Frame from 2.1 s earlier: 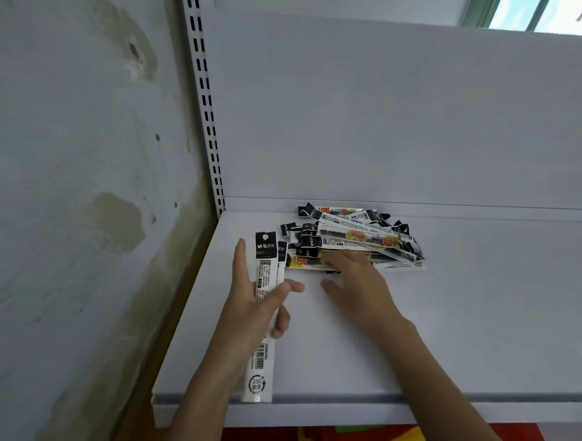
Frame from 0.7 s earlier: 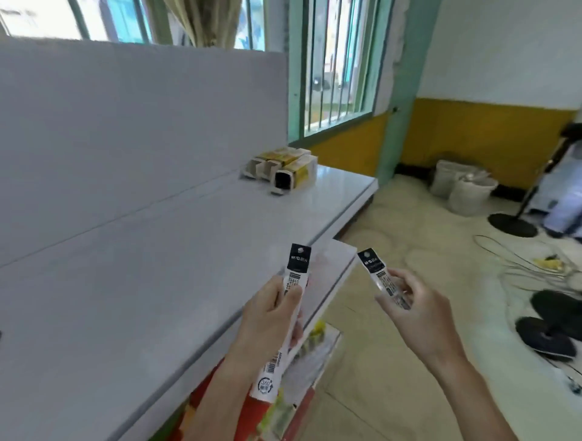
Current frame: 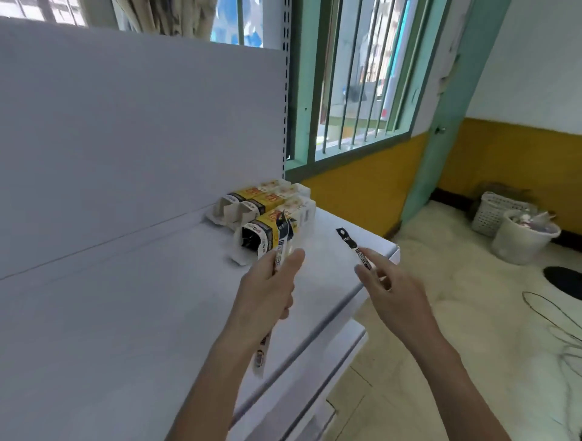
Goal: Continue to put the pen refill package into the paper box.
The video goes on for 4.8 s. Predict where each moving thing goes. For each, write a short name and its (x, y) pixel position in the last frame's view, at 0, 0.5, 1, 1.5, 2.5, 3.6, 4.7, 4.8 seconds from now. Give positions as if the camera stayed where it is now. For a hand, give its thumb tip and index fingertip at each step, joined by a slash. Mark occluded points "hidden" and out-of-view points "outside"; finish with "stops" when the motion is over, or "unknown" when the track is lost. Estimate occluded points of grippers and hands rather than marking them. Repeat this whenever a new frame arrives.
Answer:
bunch of pen refill packages: (275, 291) (239, 231) (271, 217) (265, 224) (274, 215) (218, 225) hidden hidden
pen refill package: (362, 257) (277, 184) (256, 193) (295, 152) (277, 179) hidden hidden hidden
yellow and white paper box: (270, 206) (270, 206) (258, 205) (289, 172) (319, 225) (275, 236) (324, 223) (324, 224)
left hand: (298, 247)/(291, 269) (238, 201)/(251, 211) (280, 217)/(282, 229) (259, 179)/(261, 187) (277, 174)/(284, 181) (248, 202)/(214, 214) (307, 257)/(291, 225) (312, 250)/(289, 225)
right hand: (359, 262)/(356, 244) (279, 189)/(280, 186) (264, 208)/(256, 192) (300, 187)/(291, 164) (305, 188)/(265, 158) (269, 269)/(257, 221) (311, 250)/(280, 228) (305, 250)/(276, 226)

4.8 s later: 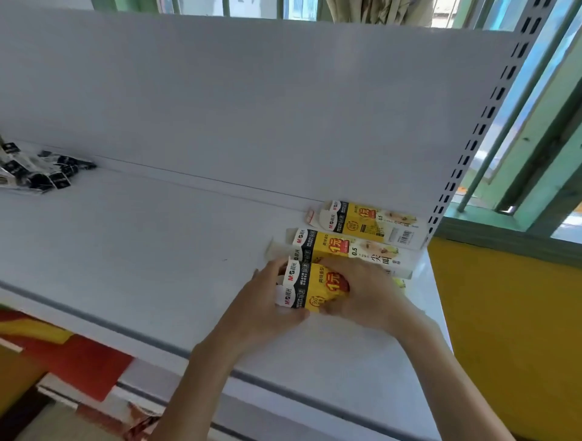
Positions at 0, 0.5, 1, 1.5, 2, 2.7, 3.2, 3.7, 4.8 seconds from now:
yellow and white paper box: (331, 287) (356, 276) stops
left hand: (313, 306)/(304, 257) (182, 348)/(193, 320) outside outside outside outside outside outside outside
right hand: (316, 301)/(314, 253) (225, 313)/(219, 264) outside outside outside outside outside outside outside

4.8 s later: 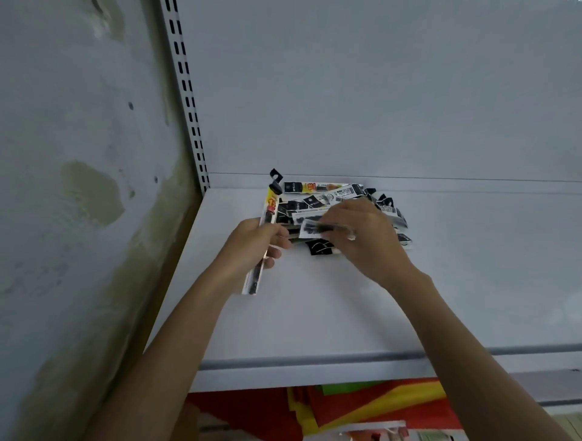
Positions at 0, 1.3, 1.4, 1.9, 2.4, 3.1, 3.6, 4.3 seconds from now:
bunch of pen refill packages: (264, 235) (418, 223) (504, 232) outside outside outside outside outside
pen refill package: hidden (534, 246) outside outside outside outside outside hidden
left hand: (276, 227)/(288, 235) (438, 208)/(447, 228) (532, 225)/(532, 245) outside outside outside outside outside
right hand: (326, 231)/(320, 222) (526, 240)/(530, 197) outside outside outside outside outside outside

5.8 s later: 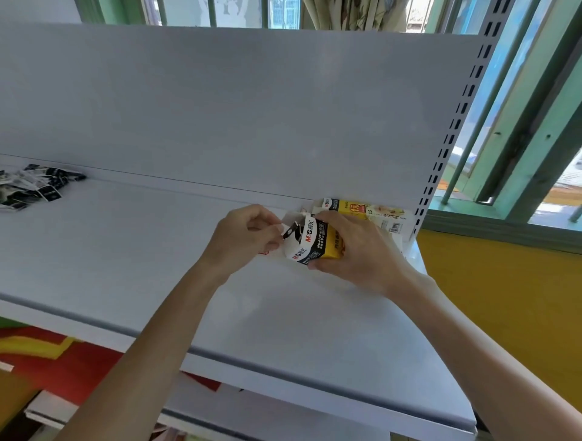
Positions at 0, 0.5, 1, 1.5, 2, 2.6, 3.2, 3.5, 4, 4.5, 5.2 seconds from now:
yellow and white paper box: (338, 244) (341, 242) (355, 269) hidden hidden hidden hidden hidden hidden hidden hidden
left hand: (280, 226)/(279, 227) (283, 248)/(297, 233) (251, 284)/(254, 260) outside unknown
right hand: (304, 259)/(310, 208) (309, 256)/(313, 211) (305, 269)/(304, 231) outside outside outside outside outside outside outside outside

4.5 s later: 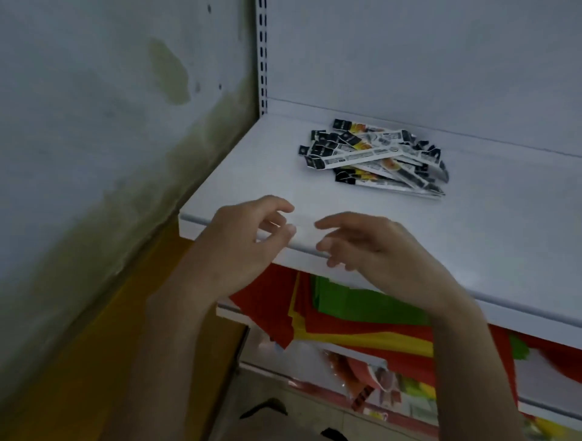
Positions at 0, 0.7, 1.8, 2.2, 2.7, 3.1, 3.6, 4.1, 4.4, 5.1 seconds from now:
bunch of pen refill packages: (356, 157) (360, 146) (286, 147) (293, 133) (522, 206) outside outside outside outside outside
pen refill package: hidden hidden (350, 159) (363, 146) outside outside outside outside outside outside
left hand: (295, 219)/(301, 201) (335, 165)/(339, 172) (288, 128)/(298, 133) (303, 120)/(316, 135) (545, 201)/(541, 227) outside outside outside outside outside
right hand: (319, 239)/(306, 226) (370, 159)/(367, 152) (347, 164)/(349, 151) (372, 145)/(367, 156) outside outside outside outside outside outside

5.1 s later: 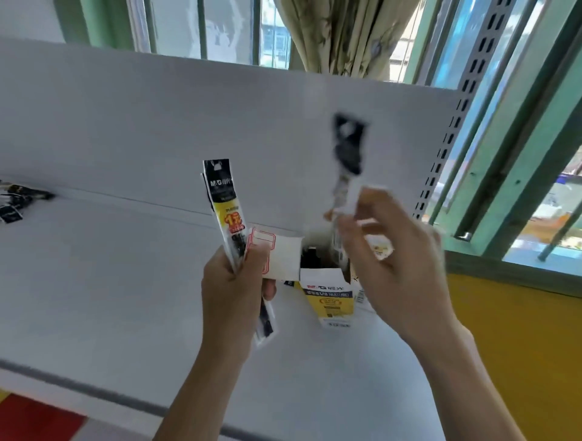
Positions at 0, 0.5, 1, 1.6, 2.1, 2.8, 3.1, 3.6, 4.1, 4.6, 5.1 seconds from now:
yellow and white paper box: (326, 293) (314, 277) (299, 292) (305, 296) (316, 300) (343, 310) (350, 320) hidden hidden hidden hidden
bunch of pen refill packages: (238, 250) (192, 250) (165, 213) (203, 248) (258, 286) hidden hidden hidden hidden hidden hidden
left hand: (263, 240)/(266, 259) (194, 232)/(212, 249) (177, 213)/(205, 199) (216, 245)/(228, 251) (247, 261)/(245, 264) (281, 319)/(291, 298) (226, 367)/(241, 352) outside unknown
right hand: (335, 212)/(329, 199) (301, 299)/(308, 240) (271, 309)/(280, 252) (278, 316)/(287, 257) (287, 320)/(293, 260) (311, 309)/(301, 271) (290, 335)/(280, 294) outside outside outside outside

